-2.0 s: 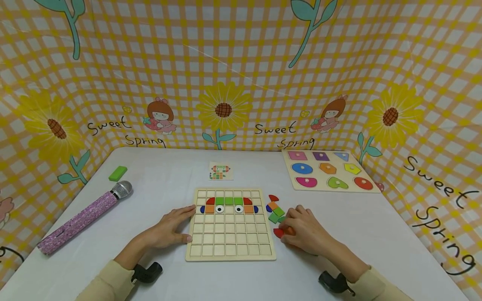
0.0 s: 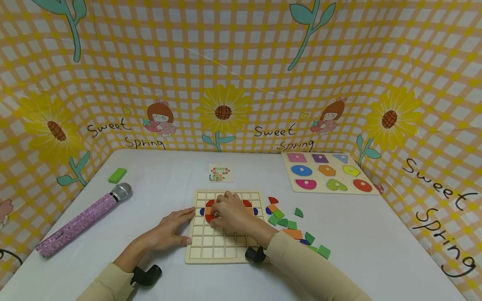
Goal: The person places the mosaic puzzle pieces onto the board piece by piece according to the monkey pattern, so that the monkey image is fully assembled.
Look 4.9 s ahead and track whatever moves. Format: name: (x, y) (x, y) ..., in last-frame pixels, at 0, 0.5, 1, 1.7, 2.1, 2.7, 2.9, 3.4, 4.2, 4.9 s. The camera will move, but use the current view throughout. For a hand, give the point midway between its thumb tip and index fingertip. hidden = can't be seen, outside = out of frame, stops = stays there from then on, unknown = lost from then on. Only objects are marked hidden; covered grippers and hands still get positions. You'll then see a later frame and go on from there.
right hand: (224, 219) (223, 219) (223, 220) (226, 215) (245, 208) (283, 206) (292, 208) (299, 212) (293, 212) (294, 215)

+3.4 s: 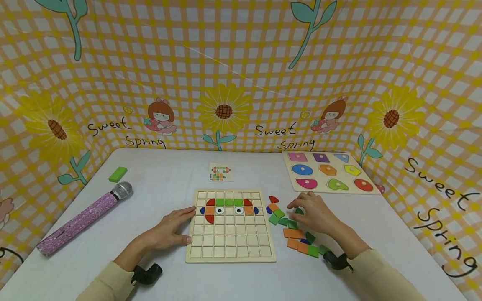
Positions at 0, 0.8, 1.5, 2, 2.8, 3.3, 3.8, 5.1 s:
light green square tile: (279, 214) (279, 214) (281, 215) (267, 215) (227, 222) (221, 218) stops
right hand: (300, 212) (293, 211) (294, 214) (281, 215) (243, 221) (237, 218) (235, 219) (291, 215)

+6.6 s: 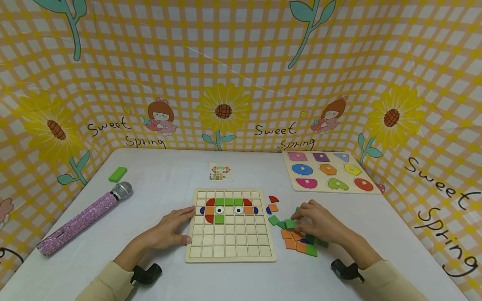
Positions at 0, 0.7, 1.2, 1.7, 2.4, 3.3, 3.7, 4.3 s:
green square tile: (290, 223) (250, 220) (241, 218) stops
right hand: (304, 223) (267, 219) (258, 216) (255, 217) (269, 204) (286, 198) (288, 200) (289, 203)

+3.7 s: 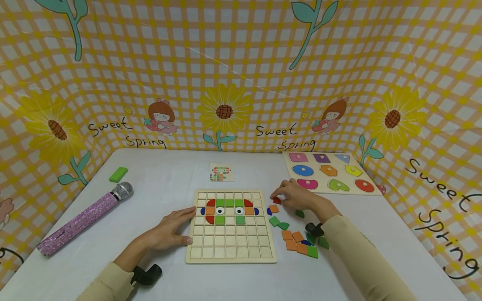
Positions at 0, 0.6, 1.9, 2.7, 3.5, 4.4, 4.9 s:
red quarter-circle tile: (276, 201) (280, 202) (258, 217) (250, 219) stops
right hand: (289, 201) (290, 203) (268, 217) (261, 218) (262, 216) (304, 212) (297, 220)

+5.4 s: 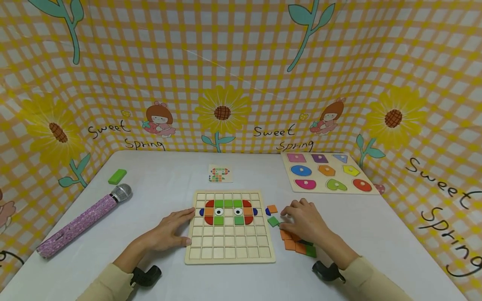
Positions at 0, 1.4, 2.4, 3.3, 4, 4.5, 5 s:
green quarter-circle tile: (282, 225) (277, 221) (214, 229) (209, 230) stops
right hand: (293, 221) (292, 220) (229, 228) (224, 229) (238, 224) (272, 211) (284, 207)

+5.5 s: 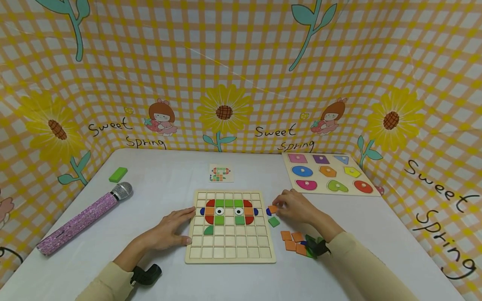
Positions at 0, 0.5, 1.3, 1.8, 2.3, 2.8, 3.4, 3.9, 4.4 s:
orange square tile: (273, 209) (273, 208) (257, 213) (233, 224) (221, 229) stops
right hand: (286, 209) (287, 207) (273, 213) (248, 225) (237, 228) (235, 228) (245, 224) (282, 224) (300, 231)

